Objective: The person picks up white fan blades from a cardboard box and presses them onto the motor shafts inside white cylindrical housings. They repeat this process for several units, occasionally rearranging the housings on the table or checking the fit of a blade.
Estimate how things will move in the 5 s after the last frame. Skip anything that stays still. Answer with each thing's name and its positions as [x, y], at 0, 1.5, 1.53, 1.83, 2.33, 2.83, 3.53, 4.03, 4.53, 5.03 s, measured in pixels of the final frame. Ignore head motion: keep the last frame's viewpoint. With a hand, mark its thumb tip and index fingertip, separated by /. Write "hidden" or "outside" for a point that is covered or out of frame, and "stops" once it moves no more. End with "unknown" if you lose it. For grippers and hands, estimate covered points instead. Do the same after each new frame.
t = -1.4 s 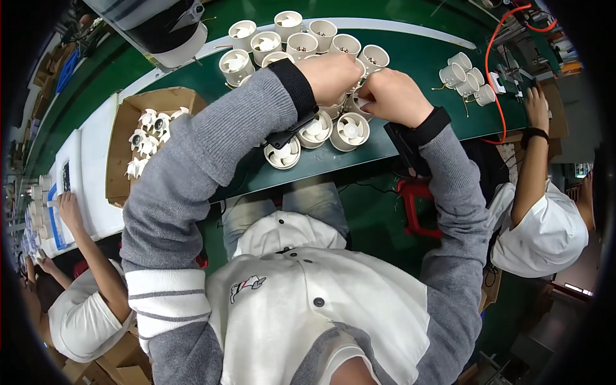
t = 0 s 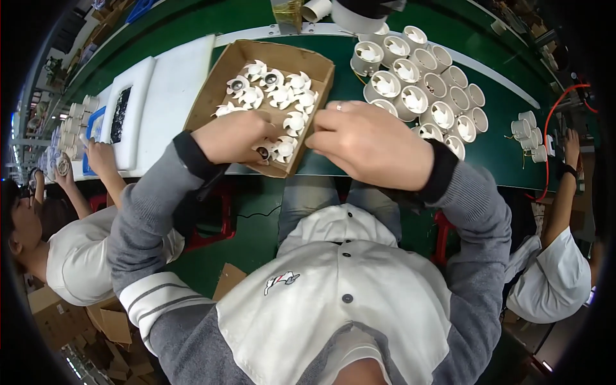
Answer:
white fan blade: [263, 151] [269, 89] [255, 96] [272, 142] [442, 108] hidden hidden hidden hidden hidden
white fan blade: hidden [333, 117] [336, 119] [367, 146] [501, 152] [455, 96] hidden hidden hidden hidden
white fan blade: hidden hidden hidden hidden hidden hidden hidden hidden [254, 141] [281, 141]
left hand: [254, 155]/[267, 137] [253, 113]/[255, 107] [242, 117]/[246, 106] [249, 167]/[258, 110] [434, 110]/[442, 100] [428, 80]/[429, 79] [435, 91]/[433, 91] [301, 111]/[293, 99] [245, 143]/[250, 125] [281, 158]/[278, 135]
right hand: [330, 150]/[319, 140] [349, 132]/[333, 100] [358, 130]/[335, 100] [401, 146]/[343, 115] [488, 164]/[493, 146] [452, 102]/[452, 92] [450, 106]/[452, 100] [450, 102]/[451, 98] [369, 142]/[370, 136] [285, 126]/[272, 116]

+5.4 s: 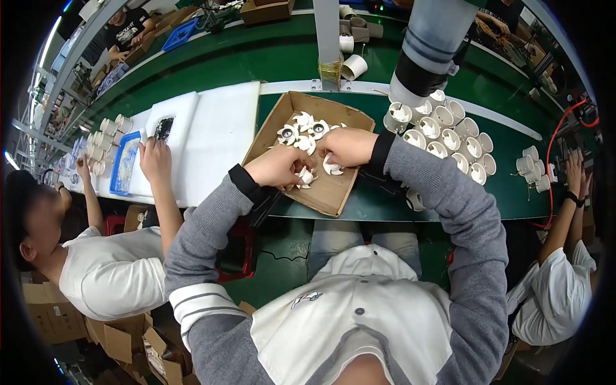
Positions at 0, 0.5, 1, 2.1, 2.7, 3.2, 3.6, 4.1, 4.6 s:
white fan blade: [304, 176] [310, 167] [316, 158] [421, 191] hidden hidden hidden hidden hidden
white fan blade: [333, 166] [334, 164] [335, 161] [466, 219] [470, 122] [447, 108] hidden hidden hidden
left hand: [299, 190]/[308, 175] [314, 182]/[319, 176] [308, 160]/[311, 153] [409, 201]/[419, 171] [449, 109]/[448, 107] [439, 113]/[439, 112] [438, 116]/[439, 114] [435, 113]/[434, 107] [440, 114]/[438, 112]
right hand: [331, 169]/[324, 160] [338, 167]/[335, 165] [346, 167]/[331, 155] [473, 231]/[465, 202] [472, 127]/[471, 116] [449, 112]/[448, 104] stops

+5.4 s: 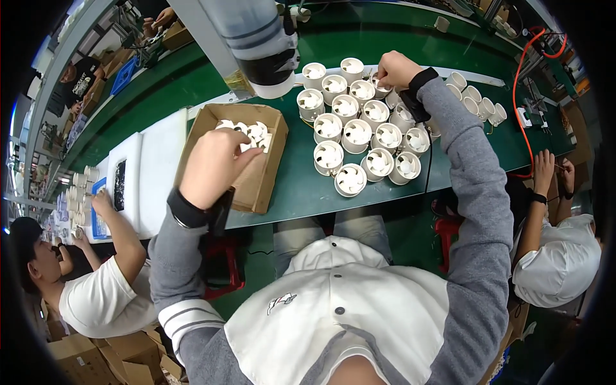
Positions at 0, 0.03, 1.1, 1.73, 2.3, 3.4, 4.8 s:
white fan blade: hidden hidden [219, 170] [226, 181] [241, 154] hidden hidden
white fan blade: hidden hidden [250, 149] [246, 196] [344, 174] [425, 121] hidden
left hand: [258, 156]/[247, 146] [246, 159]/[238, 146] [221, 169]/[220, 163] [214, 184]/[221, 174] [233, 166]/[238, 146] [396, 84]/[402, 82] [405, 99]/[401, 98]
right hand: [383, 83]/[382, 79] [382, 83]/[382, 78] [256, 151]/[252, 142] [265, 195]/[252, 185] [348, 186]/[338, 158] [427, 125]/[429, 117] [421, 129]/[423, 128]

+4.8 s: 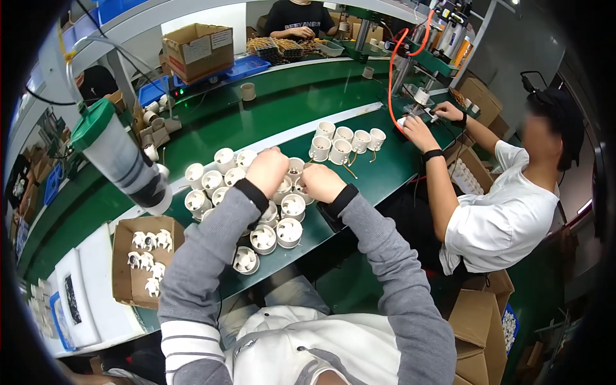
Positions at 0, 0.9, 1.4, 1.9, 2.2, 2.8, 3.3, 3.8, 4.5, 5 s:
shallow cardboard box: [146, 260] [146, 260] [146, 260] [146, 260] [146, 260] [149, 251] [147, 251] [147, 302] [261, 173] [287, 108]
white fan blade: hidden hidden [194, 249] [172, 307] [264, 253] [304, 163] [303, 163] [303, 160] [296, 165] [289, 170]
left hand: [279, 168]/[275, 169] [207, 300]/[184, 290] [205, 297]/[183, 293] [204, 301]/[180, 296] [192, 300]/[166, 291] [179, 295]/[157, 291] [171, 296]/[159, 299] [175, 363]/[167, 371] [280, 236]/[262, 215] [268, 276]/[260, 247]
right hand: [305, 187]/[307, 185] [173, 237]/[173, 234] [193, 256]/[183, 243] [182, 304]/[160, 305] [278, 257]/[257, 235] [309, 167]/[305, 158] [309, 166]/[309, 159] [302, 159]/[303, 156] [331, 213]/[325, 196] [305, 127]/[302, 119]

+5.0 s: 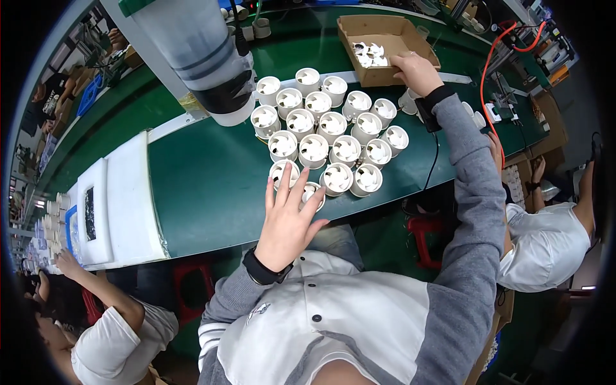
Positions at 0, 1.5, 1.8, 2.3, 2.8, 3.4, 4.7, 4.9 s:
shallow cardboard box: [387, 48] [399, 64] stops
white cylindrical housing: [284, 175] [271, 175] [262, 168] [242, 167] hidden hidden hidden hidden
white cylindrical housing: [337, 178] [322, 176] [309, 175] [276, 166] hidden hidden hidden hidden
white cylindrical housing: [368, 179] [353, 181] [337, 190] [300, 190] [237, 168] [228, 171] hidden hidden
white cylindrical housing: [283, 145] [275, 143] [259, 136] [278, 110] [278, 110] [278, 110] hidden hidden
white cylindrical housing: [314, 149] [304, 150] [287, 145] [289, 127] [274, 128] [274, 128] hidden hidden
white cylindrical housing: [346, 149] [334, 151] [315, 144] [317, 128] [317, 128] [287, 131] hidden hidden
white cylindrical housing: [378, 152] [363, 155] [343, 157] [307, 155] [223, 139] [223, 139] hidden hidden
white cylindrical housing: [397, 139] [385, 145] [370, 153] [337, 160] [276, 163] [276, 163] hidden hidden
white cylindrical housing: [384, 110] [384, 110] [384, 110] [384, 110] [384, 110] [366, 128] [245, 202] [245, 202]
white cylindrical housing: [332, 125] [332, 125] [332, 125] [332, 125] [332, 125] [347, 108] [253, 171] [253, 171]
white cylindrical housing: [358, 103] [358, 103] [358, 103] [358, 103] [358, 103] [376, 108] [264, 141] [264, 141]
white cylindrical housing: [334, 87] [334, 87] [334, 87] [334, 87] [334, 87] [334, 87] [342, 98] [343, 99]
left hand: [322, 223]/[325, 190] [337, 198]/[344, 166] [326, 206]/[329, 178] [307, 212]/[291, 186] [239, 190]/[232, 165] [365, 149]/[349, 112] [193, 191]/[166, 166] [199, 182]/[180, 153]
right hand: [397, 74]/[396, 65] [372, 196]/[374, 136] [350, 198]/[358, 144] [321, 203]/[324, 151] [314, 189]/[308, 150] [379, 139]/[369, 97] [337, 102]/[341, 77] [331, 116]/[329, 91]

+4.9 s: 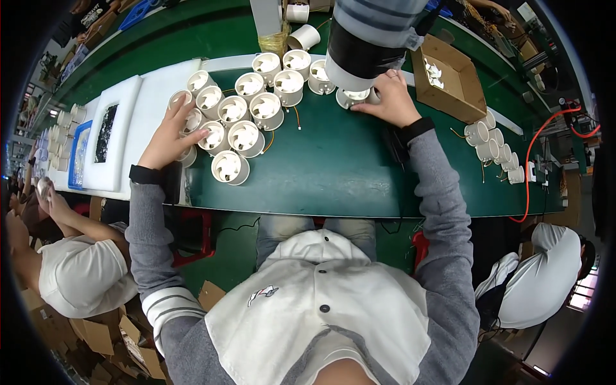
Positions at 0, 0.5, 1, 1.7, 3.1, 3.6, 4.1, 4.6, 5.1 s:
white cylindrical housing: [353, 94] [288, 142] [252, 173] [241, 170] [240, 179] stops
white cylindrical housing: [376, 94] [318, 142] [290, 151] [277, 151] [271, 166] stops
white cylindrical housing: hidden [328, 100] [290, 114] [299, 127] [280, 133] stops
white cylindrical housing: [304, 38] [304, 38] [304, 38] [304, 38] hidden [300, 41] [388, 77] [392, 133] [393, 130]
translucent bottle-shaped tool with green cap and black tape: [373, 37] [373, 37] [373, 37] [373, 37] outside outside outside [485, 41] [330, 1]
left hand: [203, 131]/[195, 99] [207, 163]/[190, 126] [313, 187]/[317, 158] [288, 180]/[299, 156] [361, 9]/outside [283, 8]/[211, 10] outside [481, 85]/[431, 28] [375, 6]/outside
right hand: [358, 107]/[365, 80] [301, 160]/[299, 126] [369, 68]/[371, 59] [327, 142]/[313, 98] [390, 88]/[392, 73] [292, 45]/[297, 36] [393, 65]/[382, 58] [404, 123]/[397, 118] [392, 82]/[388, 72]

